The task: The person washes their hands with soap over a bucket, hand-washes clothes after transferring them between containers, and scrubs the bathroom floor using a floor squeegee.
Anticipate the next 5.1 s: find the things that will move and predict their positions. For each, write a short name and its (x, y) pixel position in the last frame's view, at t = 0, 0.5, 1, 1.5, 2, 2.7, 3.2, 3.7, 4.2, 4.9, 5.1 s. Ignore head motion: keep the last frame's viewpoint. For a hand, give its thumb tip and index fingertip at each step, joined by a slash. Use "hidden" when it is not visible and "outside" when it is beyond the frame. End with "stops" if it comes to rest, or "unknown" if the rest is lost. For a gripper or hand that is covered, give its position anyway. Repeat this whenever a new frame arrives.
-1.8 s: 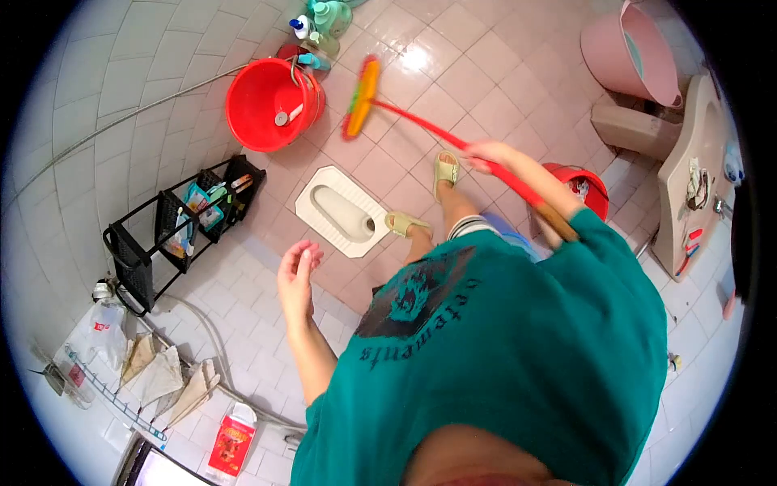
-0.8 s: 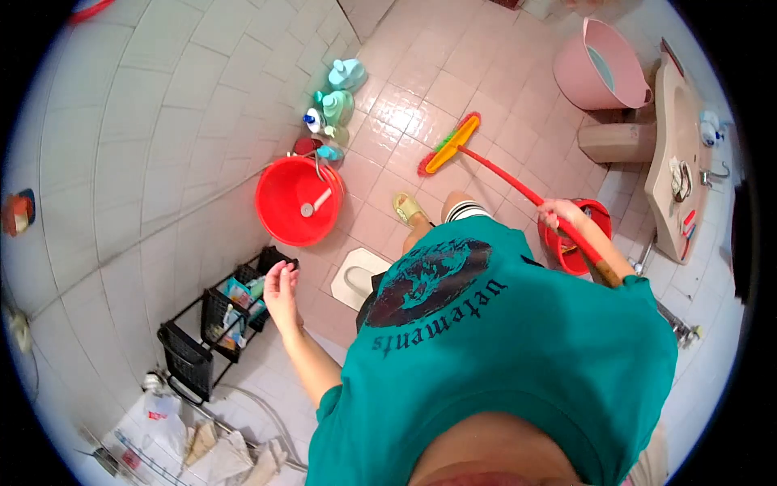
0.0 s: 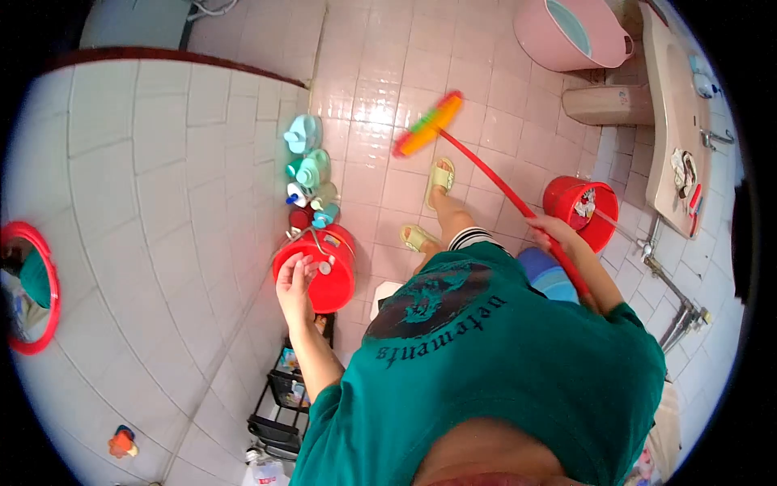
red-handled floor squeegee broom: (474, 158) (377, 59) (394, 28) outside outside outside (520, 6) (517, 62) (549, 45) (584, 119) (579, 117)
left hand: (298, 264)/(300, 256) (247, 190)/(248, 182) (106, 76)/(104, 68) (119, 20)/(104, 23) (124, 17)/(109, 24) unknown
right hand: (528, 213)/(532, 220) (414, 89)/(428, 96) (464, 70)/(472, 74) outside outside (545, 24)/(547, 29) (523, 44)/(523, 52) (490, 105)/(488, 110) (532, 75)/(529, 82) (564, 156)/(562, 163) (557, 157)/(557, 165)

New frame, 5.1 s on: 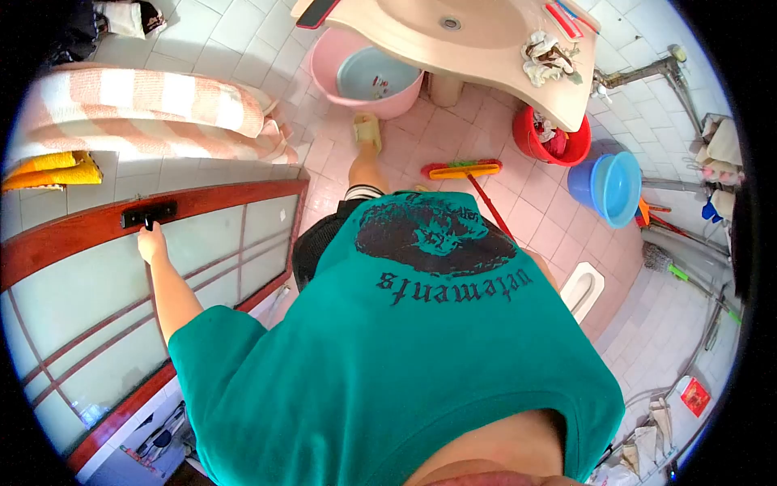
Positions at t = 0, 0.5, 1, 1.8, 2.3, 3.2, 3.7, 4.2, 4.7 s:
red-handled floor squeegee broom: (483, 197) (469, 180) (341, 109) (369, 154) (393, 190) (274, 205) (256, 245) (260, 208) (258, 227)
wood-framed frosted glass door: (140, 298) (176, 288) (184, 280) (227, 291) (254, 400) (275, 407) (264, 397) (270, 411) (263, 410)
left hand: (154, 221)/(148, 229) (153, 219)/(147, 228) (153, 221)/(148, 235) (222, 308)/(215, 314) (315, 415)/(310, 419) (321, 439)/(317, 430) (301, 424)/(301, 419) (320, 425)/(319, 425) (299, 423)/(305, 418)
right hand: (512, 248)/(517, 256) (514, 223)/(514, 225) (364, 121)/(371, 121) (407, 162)/(419, 166) (446, 183)/(453, 182) (295, 176)/(296, 170) (269, 236)/(272, 232) (275, 179)/(275, 172) (272, 203)/(277, 197)

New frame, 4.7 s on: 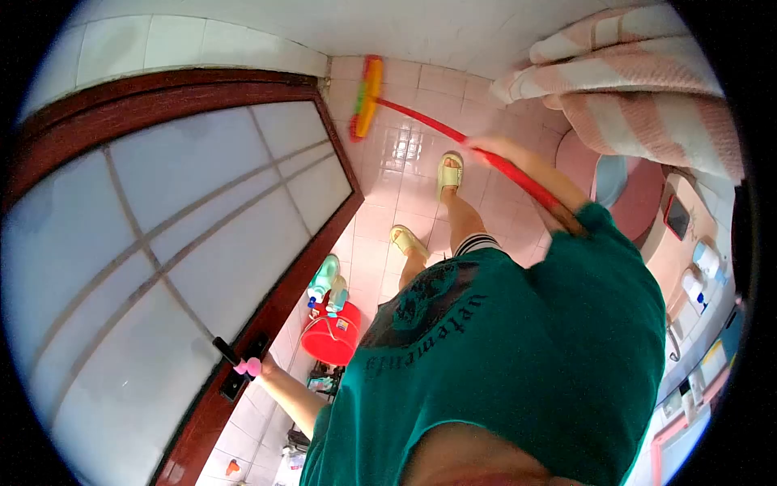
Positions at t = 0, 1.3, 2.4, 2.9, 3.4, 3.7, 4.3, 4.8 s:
red-handled floor squeegee broom: (419, 117) (496, 290) (566, 253) (492, 347) (501, 298) (476, 342) (406, 405) (476, 370)
wood-framed frosted glass door: (170, 249) (164, 262) (388, 246) (374, 206) (376, 172) (390, 197) (337, 360) (337, 360)
left hand: (233, 353)/(234, 339) (225, 350)/(218, 352) (485, 244)/(451, 261) (541, 126)/(560, 126) (548, 90)/(571, 90) (548, 171)/(633, 205) (387, 337)/(390, 318) (430, 355)/(437, 343)
right hand: (465, 142)/(477, 152) (500, 324)/(502, 331) (554, 267)/(548, 279) (472, 376)/(468, 380) (486, 307)/(480, 315) (457, 354)/(449, 361) (389, 412)/(389, 414) (462, 372)/(456, 376)

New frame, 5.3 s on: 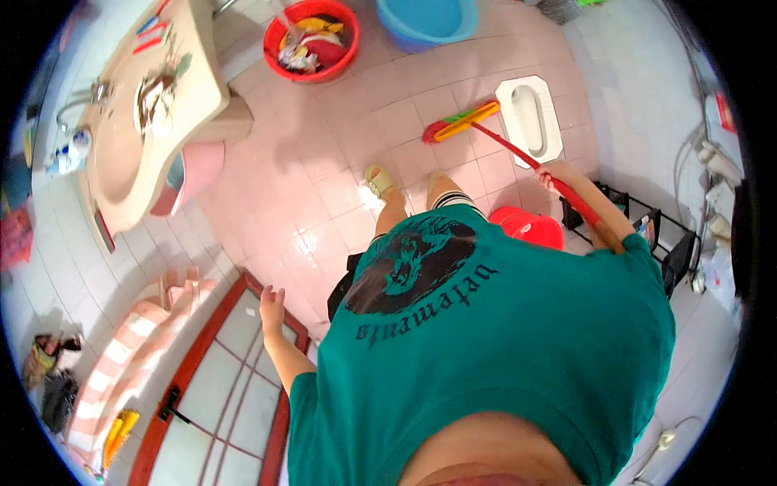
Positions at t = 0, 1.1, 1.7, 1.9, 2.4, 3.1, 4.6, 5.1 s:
red-handled floor squeegee broom: (504, 143) (603, 92) (593, 123) (605, 122) (602, 85) (618, 127) (578, 159) (571, 165)
left hand: (279, 291)/(268, 286) (424, 114)/(405, 104) (433, 72)/(418, 63) (412, 48)/(399, 42) (434, 25)/(419, 20) (520, 9)/(510, 2) (534, 47)/(531, 39) (507, 41)/(503, 32)
right hand: (536, 171)/(543, 172) (616, 124)/(622, 131) (607, 158)/(610, 164) (619, 156)/(622, 161) (609, 115)/(609, 120) (617, 148)/(614, 146) (569, 186)/(570, 194) (561, 197)/(559, 199)

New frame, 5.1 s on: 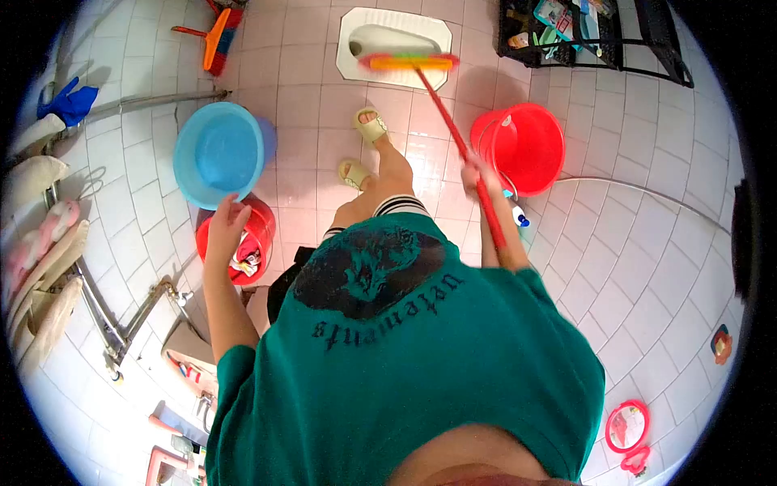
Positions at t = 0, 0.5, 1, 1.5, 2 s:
red-handled floor squeegee broom: (441, 107) (433, 121) (410, 135) (423, 145) (399, 45)
left hand: (247, 210)/(238, 195) (235, 231)/(225, 220) (231, 251)/(222, 239) (220, 251)/(211, 240) (213, 237)/(202, 226)
right hand: (468, 150)/(468, 160) (470, 170)/(465, 175) (456, 182)/(448, 188) (478, 191)/(468, 195) (453, 81)/(452, 87)

